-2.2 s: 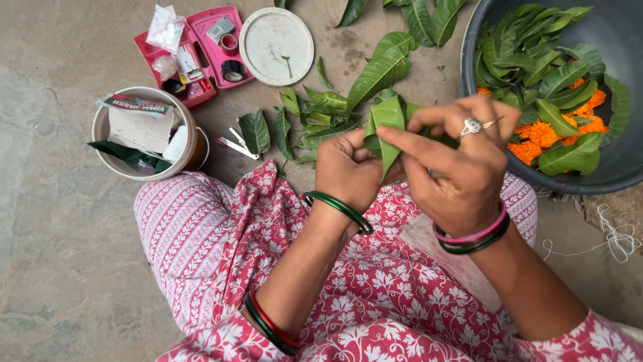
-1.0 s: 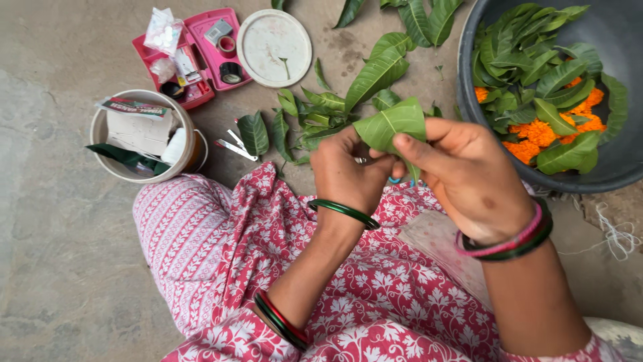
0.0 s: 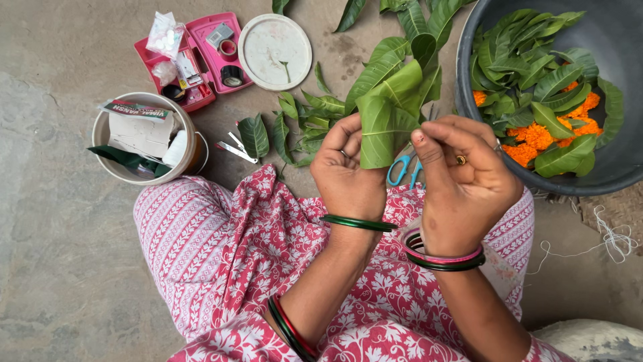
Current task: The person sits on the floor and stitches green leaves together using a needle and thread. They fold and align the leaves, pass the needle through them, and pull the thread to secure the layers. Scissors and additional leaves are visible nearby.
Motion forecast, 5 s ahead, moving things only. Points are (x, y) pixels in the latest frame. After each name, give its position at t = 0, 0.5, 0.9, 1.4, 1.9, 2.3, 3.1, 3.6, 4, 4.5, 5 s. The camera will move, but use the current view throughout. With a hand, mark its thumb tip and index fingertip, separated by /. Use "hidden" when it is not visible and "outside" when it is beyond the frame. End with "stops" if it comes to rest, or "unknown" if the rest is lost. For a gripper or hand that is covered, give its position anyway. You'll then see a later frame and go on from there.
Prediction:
folded green mango leaf bundle: (394, 109) (393, 103) (401, 101) (397, 105) (397, 105) (391, 100) (390, 100) (385, 98) (377, 95) (387, 95) (388, 94)
left hand: (392, 133)/(376, 115) (383, 130)/(371, 114) (393, 139)/(381, 111) (395, 106)/(377, 77) (385, 98)/(374, 86) (390, 125)/(379, 106) (395, 127)/(390, 120) (390, 123)/(384, 115) (380, 120)/(377, 112) (380, 113)/(387, 112) (376, 118)/(382, 114)
right hand: (420, 137)/(430, 130) (413, 134)/(420, 108) (418, 131)/(417, 127) (406, 140)/(405, 138) (407, 141)/(406, 136) (408, 140)/(407, 132) (408, 139)/(409, 129) (407, 139)/(405, 128) (394, 140)/(407, 119) (405, 137)/(413, 125) (405, 137)/(411, 125)

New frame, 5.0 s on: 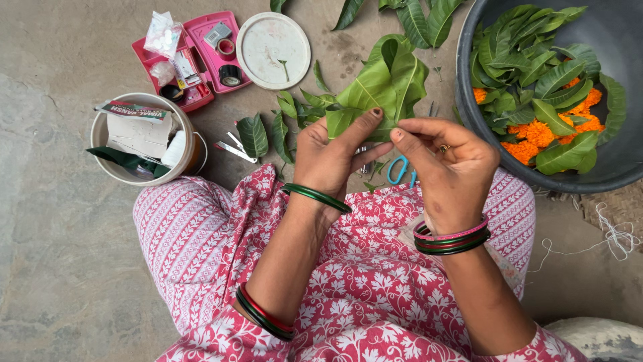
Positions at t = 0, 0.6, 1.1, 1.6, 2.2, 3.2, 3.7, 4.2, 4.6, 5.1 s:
folded green mango leaf bundle: (382, 93) (369, 96) (368, 95) (370, 94) (369, 92) (368, 96) (366, 97) (365, 97) (365, 94) (363, 92)
left hand: (370, 117)/(377, 113) (370, 116)/(373, 110) (370, 114)/(371, 106) (378, 119)/(376, 111) (375, 117)/(372, 109) (373, 120)/(370, 113) (375, 119)/(371, 108) (370, 114)/(368, 108) (368, 116)/(365, 110) (360, 115)/(359, 110)
right hand: (399, 135)/(405, 123) (404, 126)/(405, 116) (393, 132)/(398, 115) (392, 130)/(400, 118) (390, 135)/(394, 121) (403, 118)/(410, 108) (395, 120)/(399, 111) (393, 120)/(396, 114) (399, 114)/(402, 107) (389, 116)/(393, 111)

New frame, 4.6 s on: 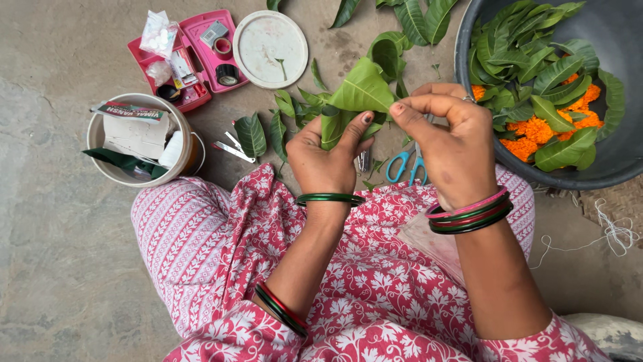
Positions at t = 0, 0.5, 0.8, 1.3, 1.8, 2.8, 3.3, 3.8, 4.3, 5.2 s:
left hand: (365, 115)/(362, 109) (357, 114)/(356, 109) (355, 111)/(354, 107) (361, 112)/(361, 111) (364, 114)/(366, 116) (370, 110)/(369, 108) (371, 114)/(373, 114) (368, 116)/(370, 112) (380, 125)/(382, 116) (372, 116)/(372, 108)
right hand: (396, 112)/(399, 105) (386, 115)/(390, 109) (385, 116)/(392, 117) (388, 111)/(393, 106) (389, 118)/(391, 112) (407, 95)/(382, 79) (392, 112)/(397, 86) (387, 122)/(395, 93) (391, 118)/(402, 85) (432, 53)/(448, 36)

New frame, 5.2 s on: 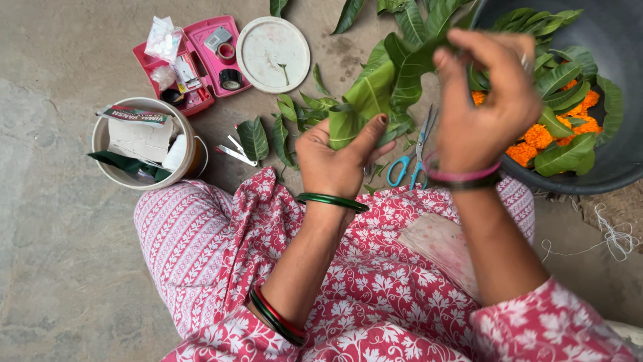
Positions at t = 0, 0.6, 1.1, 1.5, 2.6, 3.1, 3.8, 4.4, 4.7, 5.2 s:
folded green mango leaf bundle: (380, 93) (377, 96) (377, 96) (377, 97) (377, 99) (373, 101) (338, 105) (352, 98) (386, 113) (387, 113)
small pink and metal stapler: hidden hidden hidden hidden hidden hidden (371, 148) (404, 159) (403, 169) (404, 166)
left hand: (378, 120)/(378, 112) (374, 118)/(377, 109) (379, 120)/(379, 113) (379, 120)/(379, 115) (380, 121)/(380, 112) (380, 126)/(377, 114) (346, 127)/(340, 115) (356, 123)/(350, 109) (390, 140)/(387, 124) (390, 141)/(387, 124)
right hand: (439, 58)/(456, 42) (408, 118)/(391, 107) (412, 115)/(392, 111) (422, 130)/(394, 114) (392, 137)/(397, 116) (390, 138)/(394, 117) (371, 162)/(387, 139) (397, 190)/(393, 149) (394, 195)/(394, 159) (397, 185)/(408, 163)

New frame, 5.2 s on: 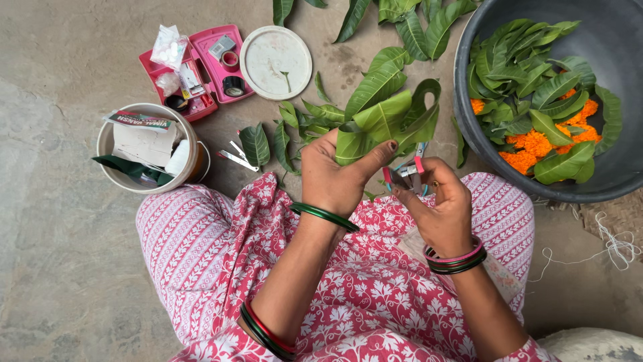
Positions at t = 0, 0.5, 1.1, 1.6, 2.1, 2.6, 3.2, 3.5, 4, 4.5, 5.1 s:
folded green mango leaf bundle: (387, 121) (395, 127) (396, 126) (400, 129) (405, 131) (402, 127) (411, 139) (414, 140) (409, 139) (397, 138) (391, 145)
small pink and metal stapler: (404, 172) (414, 173) (417, 173) (417, 169) (427, 164) (421, 162) (416, 173) (425, 174) (410, 171) (397, 173) (405, 182)
left hand: (389, 149)/(387, 131) (395, 149)/(393, 129) (398, 148)/(395, 126) (403, 148)/(398, 132) (407, 150)/(400, 135) (401, 148)/(398, 136) (408, 157)/(407, 139) (410, 160)/(413, 146) (403, 156)/(405, 150) (390, 152)/(393, 139) (399, 168)/(400, 140)
right hand: (397, 191)/(408, 169) (404, 182)/(426, 174) (415, 178)/(432, 171) (404, 173)/(428, 167) (403, 171)/(430, 162) (398, 173)/(424, 157) (414, 191)/(425, 142) (425, 188)/(413, 162) (412, 176)/(400, 162) (397, 170)/(395, 148) (392, 170)/(393, 156)

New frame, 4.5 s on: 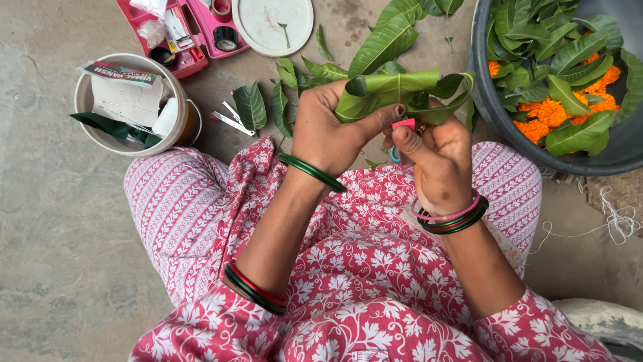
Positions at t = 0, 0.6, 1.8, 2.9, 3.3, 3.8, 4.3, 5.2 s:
folded green mango leaf bundle: (402, 95) (395, 101) (312, 78) (316, 80) (343, 83) (374, 77) (382, 85) (375, 83)
small pink and metal stapler: (404, 123) (411, 139) (377, 136) stops
left hand: (394, 110)/(397, 95) (403, 126)/(405, 96) (324, 106)/(319, 97) (316, 103)/(315, 94) (330, 112)/(330, 98) (367, 107)/(362, 88) (376, 115)/(372, 94) (365, 112)/(355, 96)
right hand: (400, 129)/(399, 106) (395, 131)/(396, 117) (383, 149)/(380, 122) (384, 114)/(387, 91) (421, 98)/(421, 91) (394, 133)/(393, 103) (393, 128)/(392, 100) (401, 126)/(447, 74)

